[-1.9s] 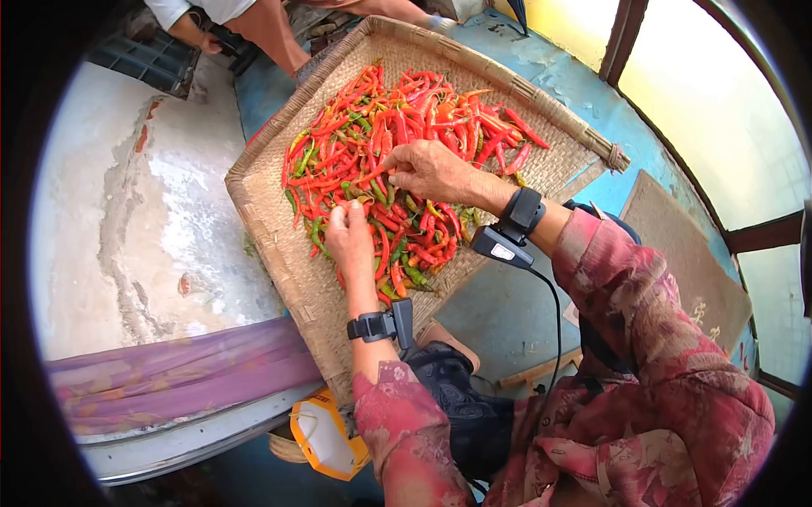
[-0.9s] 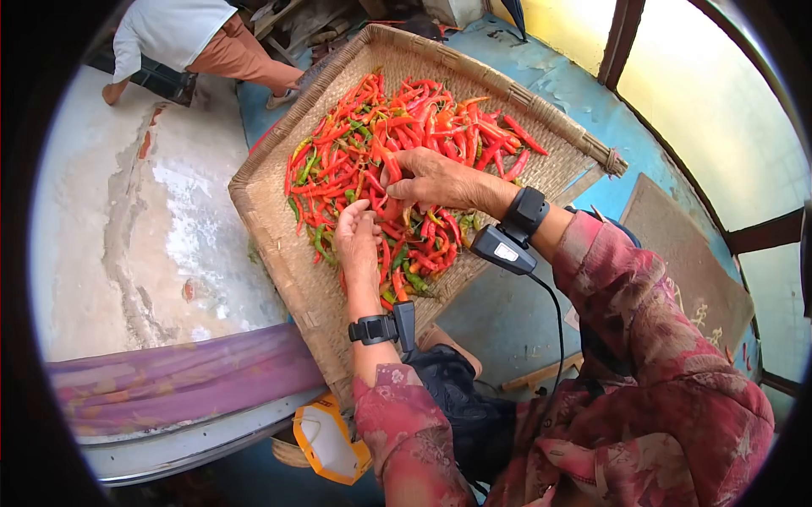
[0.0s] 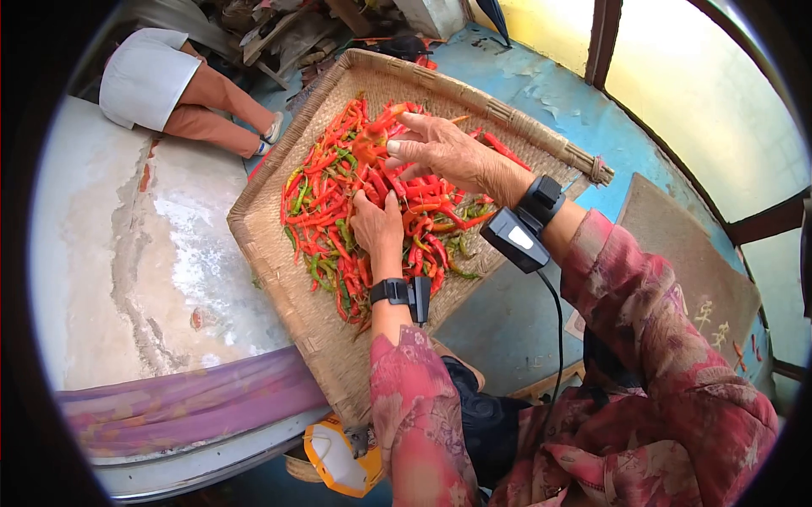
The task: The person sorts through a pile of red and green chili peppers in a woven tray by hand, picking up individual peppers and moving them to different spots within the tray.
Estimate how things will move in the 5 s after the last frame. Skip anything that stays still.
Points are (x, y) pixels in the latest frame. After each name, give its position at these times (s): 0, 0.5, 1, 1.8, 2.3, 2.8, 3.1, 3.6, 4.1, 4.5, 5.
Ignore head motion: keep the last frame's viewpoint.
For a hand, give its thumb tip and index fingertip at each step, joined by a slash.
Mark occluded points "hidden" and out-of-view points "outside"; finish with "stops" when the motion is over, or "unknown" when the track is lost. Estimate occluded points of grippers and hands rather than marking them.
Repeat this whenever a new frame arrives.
long red chili pepper: (377, 186) (330, 246) (355, 191) (371, 155) (371, 155) hidden hidden hidden hidden hidden hidden
orange-red chili pepper: hidden hidden hidden hidden (316, 256) (332, 231) (354, 220) hidden hidden hidden hidden
red chili pepper: hidden hidden hidden (367, 210) (311, 270) (324, 253) (337, 255) (362, 254) (354, 188) hidden hidden
left hand: (389, 192)/(363, 192) (337, 238)/(332, 238) (343, 245)/(348, 241) (386, 211)/(361, 213) (333, 259)/(323, 255) (344, 236)/(348, 232) (352, 240)/(361, 232) (332, 242)/(353, 225) (318, 260)/(328, 251) (343, 236)/(312, 227) (434, 195)/(415, 159)
right hand: (392, 139)/(385, 128) (394, 225)/(391, 216) (376, 206)/(386, 199) (399, 176)/(402, 139) (399, 212)/(396, 203) (360, 256)/(361, 242) (372, 242)/(382, 236) (372, 263)/(375, 252) (363, 179)/(365, 167) (375, 172)/(375, 160) (430, 138)/(425, 134)

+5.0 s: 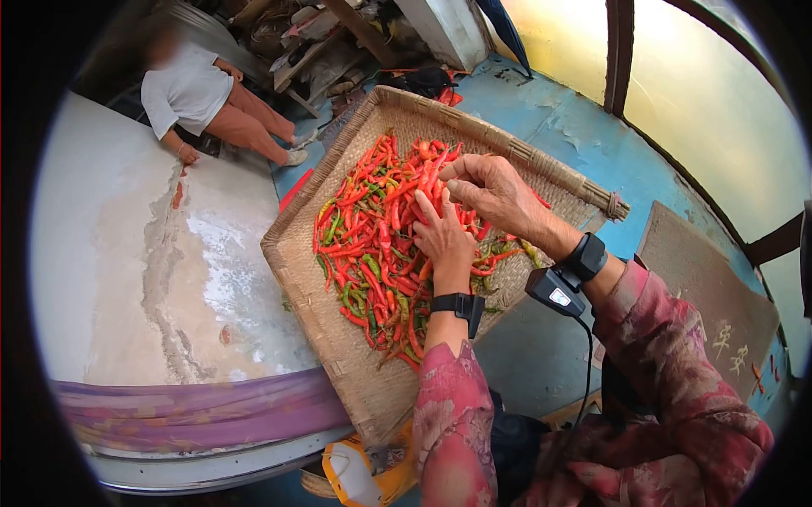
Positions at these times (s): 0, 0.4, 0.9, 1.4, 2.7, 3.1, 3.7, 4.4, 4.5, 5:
red chili pepper: hidden (364, 246) (375, 279) (394, 280) hidden hidden hidden hidden hidden hidden
left hand: (460, 232)/(441, 199) (363, 257)/(350, 245) (370, 282)/(366, 285) (402, 285)/(411, 281) (389, 292)/(386, 287) (393, 274)/(396, 272) (425, 269)/(420, 262) (372, 254)/(338, 253) (378, 248)/(345, 250) (413, 290)/(406, 270)
right hand: (455, 186)/(450, 181) (474, 172)/(468, 170) (434, 232)/(429, 227) (399, 280)/(405, 275) (419, 219)/(418, 204) (408, 296)/(410, 282) (447, 195)/(448, 177) (426, 239)/(423, 231) (439, 225)/(433, 217) (445, 228)/(438, 220)

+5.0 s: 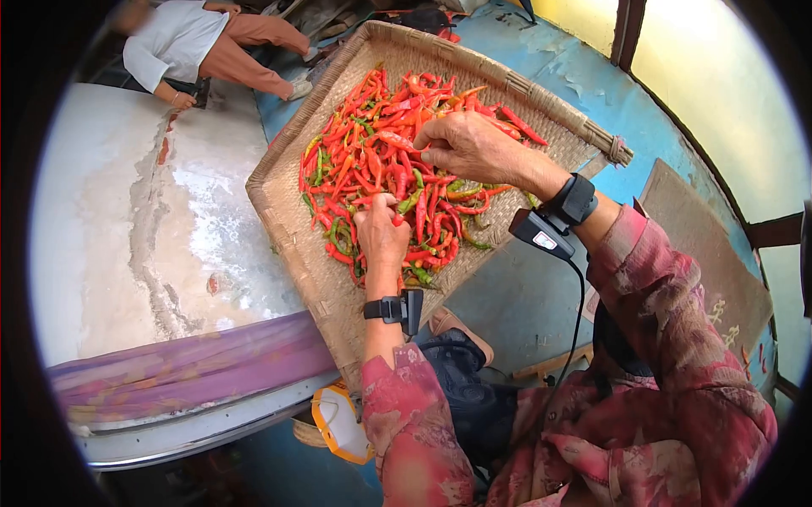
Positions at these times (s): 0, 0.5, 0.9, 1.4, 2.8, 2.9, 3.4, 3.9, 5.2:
plump red chili pepper: (396, 219) (363, 239) (324, 235) (357, 203) hidden hidden hidden hidden hidden
red chili pepper: hidden hidden hidden hidden (358, 227) (359, 226) (332, 227) (383, 154) hidden
left hand: (399, 223)/(391, 202) (378, 231)/(364, 222) (338, 240)/(314, 230) (367, 218)/(353, 211) (367, 231)/(351, 234) (366, 228)/(347, 231) (343, 221)/(339, 213) (350, 217)/(355, 212) (456, 151)/(437, 139)
right hand: (432, 153)/(424, 145) (382, 228)/(386, 211) (381, 193)/(375, 180) (361, 219)/(371, 207) (399, 134)/(398, 115) (398, 129)/(399, 106) (380, 199)/(378, 192) (389, 171)/(402, 161) (457, 115)/(467, 110)

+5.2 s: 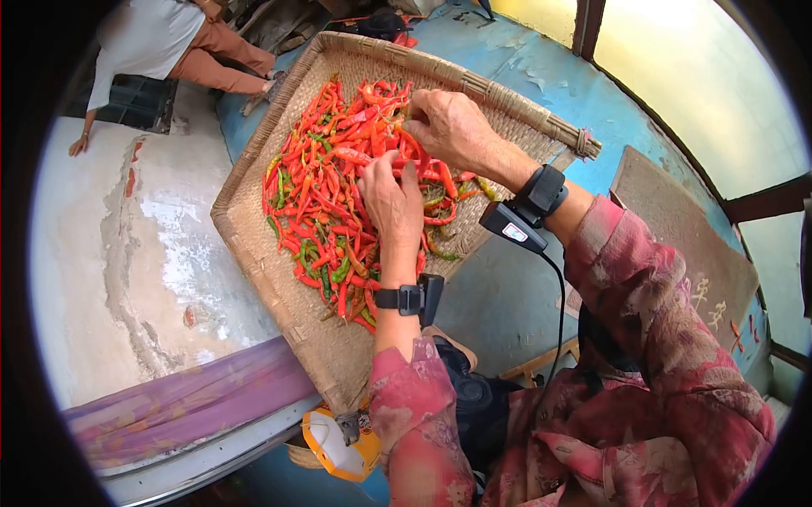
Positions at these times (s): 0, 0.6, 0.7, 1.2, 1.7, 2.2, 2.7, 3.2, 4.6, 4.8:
orange-yellow chili pepper: hidden (394, 135) (381, 146) (297, 261) (305, 274) (334, 158) (358, 140) stops
left hand: (412, 162)/(392, 151) (400, 158)/(387, 135) (376, 183)/(363, 162) (330, 267)/(313, 265) (305, 279)/(295, 278) (294, 265)/(278, 243) (340, 225)/(330, 219) (306, 252)/(302, 250) (328, 233)/(327, 225) (277, 248)/(270, 234)
right hand: (410, 124)/(420, 118) (418, 109)/(416, 89) (410, 114)/(411, 97) (383, 204)/(376, 193) (336, 276)/(323, 258) (350, 163)/(350, 148) (371, 182)/(376, 176) (332, 267)/(326, 251) (321, 226)/(323, 214) (340, 137)/(345, 114)

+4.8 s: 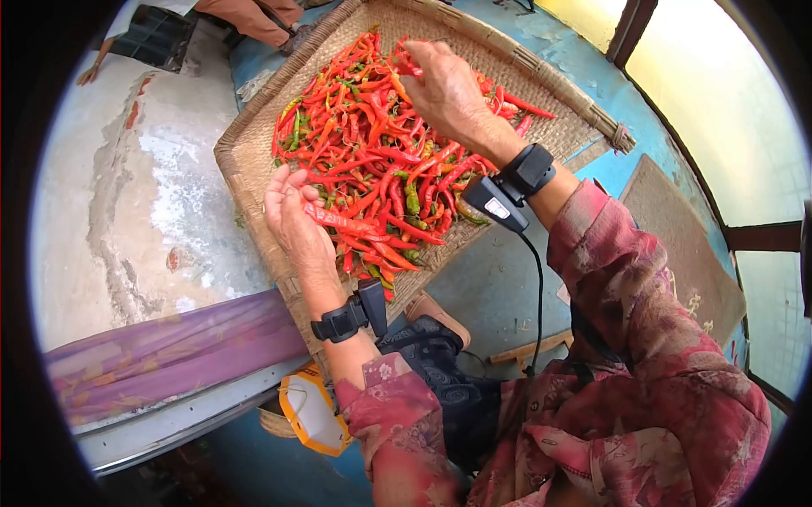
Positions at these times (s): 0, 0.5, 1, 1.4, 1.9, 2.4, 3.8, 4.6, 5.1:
red chili pepper: hidden hidden (381, 133) (398, 124) hidden hidden hidden hidden hidden
red chili pepper: hidden hidden hidden hidden hidden (339, 184) (364, 125) hidden hidden
curved red chili pepper: hidden hidden hidden hidden hidden hidden hidden (370, 162) (367, 143)
left hand: (297, 179)/(290, 164) (359, 128)/(343, 111) (377, 153)/(368, 150) (409, 155)/(399, 147) (422, 171)/(407, 154) (345, 183)/(344, 178) (380, 142)/(365, 127) (369, 175)/(360, 172) (341, 174)/(339, 174)
right hand: (399, 70)/(409, 48) (415, 122)/(419, 113) (442, 104)/(445, 93) (391, 129)/(404, 130) (434, 100)/(426, 87) (406, 163)/(403, 149) (393, 130)/(399, 115) (406, 108)/(404, 96) (378, 175)/(388, 163)

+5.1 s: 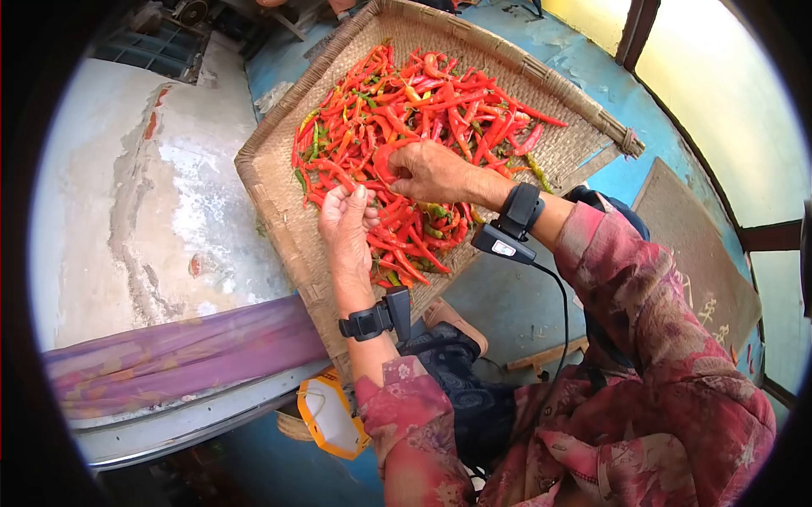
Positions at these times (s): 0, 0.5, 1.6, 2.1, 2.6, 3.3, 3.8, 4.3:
red chili pepper: hidden hidden (354, 215) (365, 190) hidden hidden hidden hidden
long red chili pepper: hidden hidden hidden hidden hidden hidden (406, 206) (377, 196)
left hand: (359, 186)/(357, 185) (387, 231)/(375, 214) (396, 229)/(379, 221) (368, 197)/(364, 190) (361, 214)/(355, 213) (374, 177)/(366, 171) (408, 212)/(400, 203) (353, 187)/(351, 187)
right hand: (394, 186)/(404, 175) (421, 96)/(432, 108) (411, 95)/(420, 86) (370, 211)/(377, 199) (394, 112)/(401, 97) (407, 160)/(412, 148) (443, 165)/(443, 159) (392, 128)/(400, 98)

